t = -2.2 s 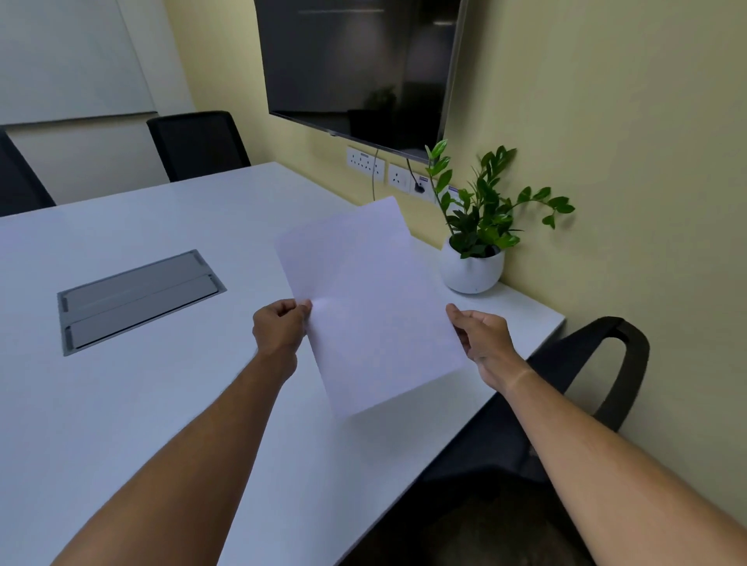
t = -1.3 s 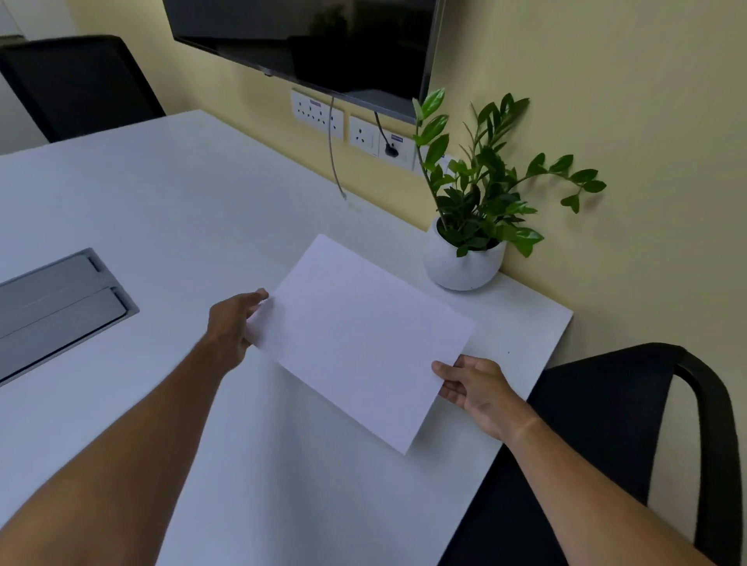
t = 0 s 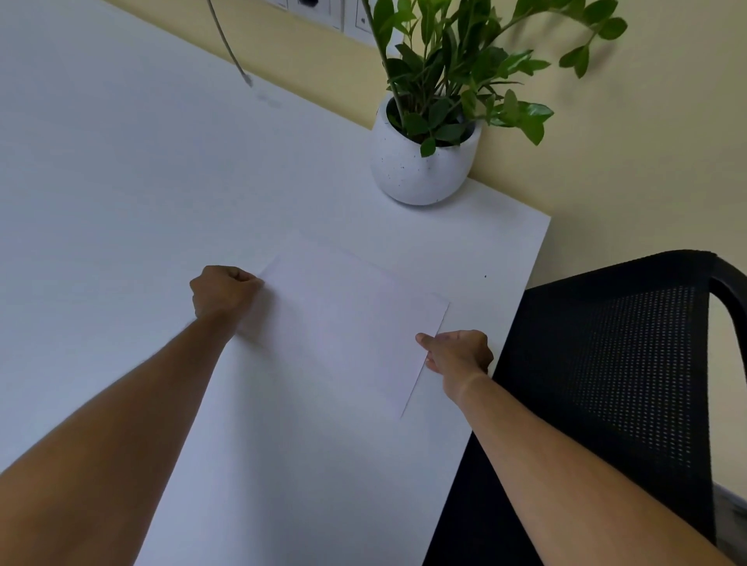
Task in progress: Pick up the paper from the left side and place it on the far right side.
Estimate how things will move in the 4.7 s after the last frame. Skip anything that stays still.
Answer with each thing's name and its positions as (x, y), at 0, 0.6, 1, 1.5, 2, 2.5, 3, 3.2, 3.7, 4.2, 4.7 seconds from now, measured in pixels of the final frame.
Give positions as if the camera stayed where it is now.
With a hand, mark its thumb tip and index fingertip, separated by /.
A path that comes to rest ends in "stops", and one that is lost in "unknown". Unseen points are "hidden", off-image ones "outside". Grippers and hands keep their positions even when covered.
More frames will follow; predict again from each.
left hand: (253, 285)/(258, 284) (257, 284)/(260, 281) (275, 280)/(260, 270) (306, 285)/(248, 223) (263, 416)/(22, 299) unknown
right hand: (418, 338)/(434, 344) (420, 338)/(431, 346) (419, 318)/(423, 329) (365, 291)/(400, 222) (315, 379)/(358, 200) unknown

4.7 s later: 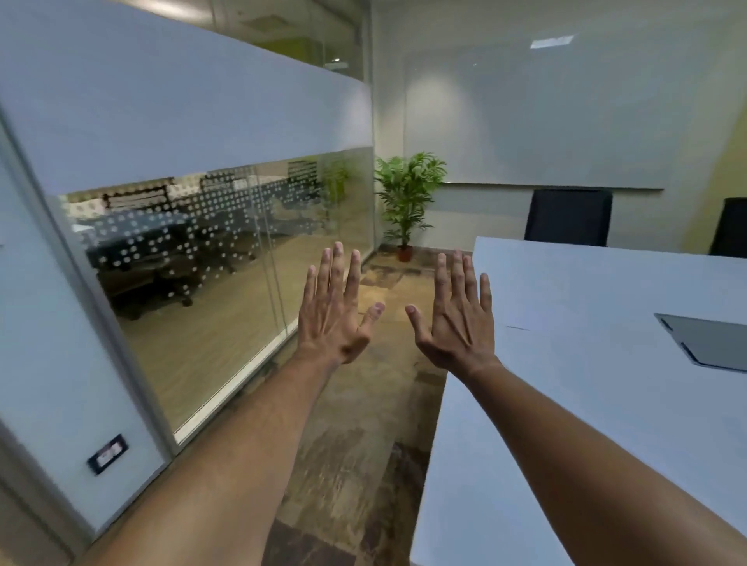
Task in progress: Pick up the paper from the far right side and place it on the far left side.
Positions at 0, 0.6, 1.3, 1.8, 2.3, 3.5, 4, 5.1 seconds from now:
white paper sheet: (533, 316) (533, 316) (533, 316) (533, 316) (533, 316) (541, 312) (540, 312) (559, 275)
left hand: (379, 300)/(349, 248) (388, 257)/(378, 219) (449, 222)/(446, 197) (488, 221)/(496, 201) (534, 244)/(548, 228) (537, 304)/(546, 302) (543, 302)/(547, 303) (558, 266)/(554, 269)
right hand: (411, 303)/(445, 255) (410, 257)/(442, 228) (460, 227)/(487, 209) (495, 229)/(521, 215) (541, 251)/(570, 242) (534, 317)/(544, 328) (533, 317)/(544, 328) (569, 288)/(569, 288)

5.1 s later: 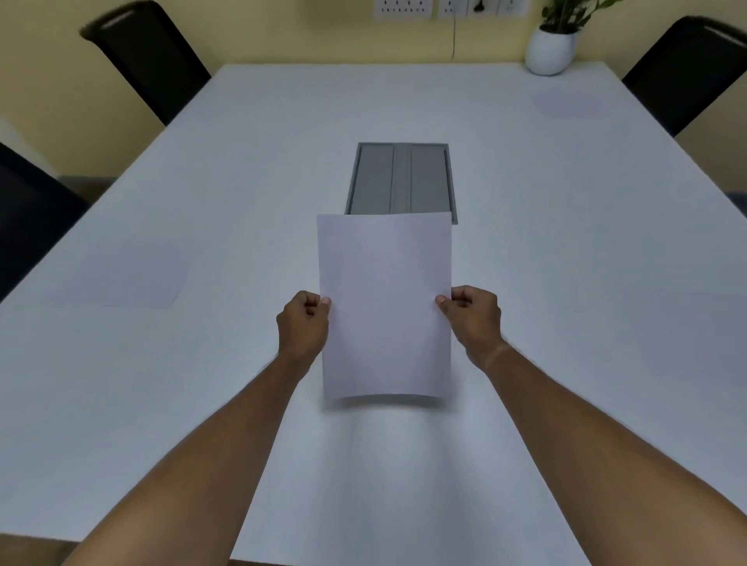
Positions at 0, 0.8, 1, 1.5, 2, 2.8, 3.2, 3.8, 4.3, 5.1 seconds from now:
white paper sheet: (385, 306) (129, 282) outside outside outside outside outside outside outside (127, 19)
left hand: (323, 298)/(324, 308) outside outside outside outside outside outside outside outside outside
right hand: (438, 299)/(439, 299) (191, 244)/(192, 247) (12, 287)/(16, 291) outside outside outside outside outside outside (113, 5)/(113, 7)

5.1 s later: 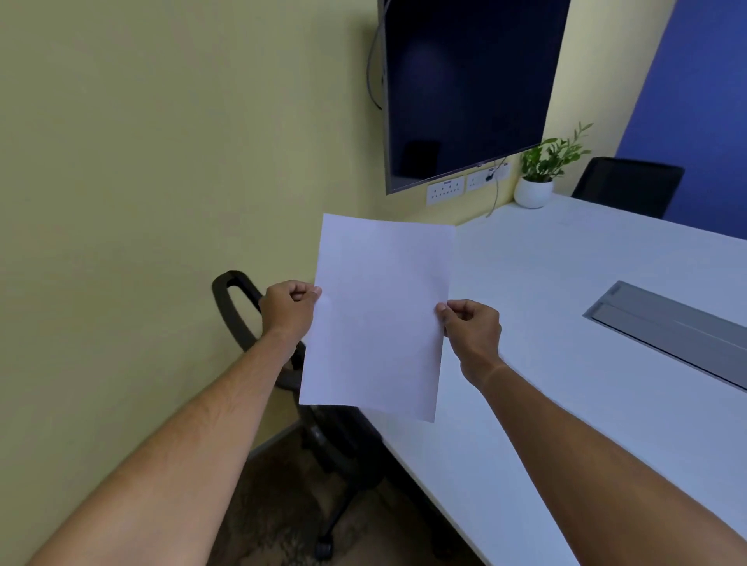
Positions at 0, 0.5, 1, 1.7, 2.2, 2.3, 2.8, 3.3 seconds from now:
white paper sheet: (377, 315) (389, 275) (394, 304) (393, 326) (391, 331) stops
left hand: (316, 288)/(316, 291) (355, 245)/(355, 246) (376, 276)/(377, 279) (379, 299)/(378, 301) (379, 304)/(377, 307) stops
right hand: (440, 306)/(440, 309) (434, 279)/(434, 282) (429, 316)/(429, 318) (419, 339)/(420, 340) (418, 344)/(418, 343) (419, 344)/(418, 343) (419, 347)/(420, 346) (416, 349)/(419, 351)

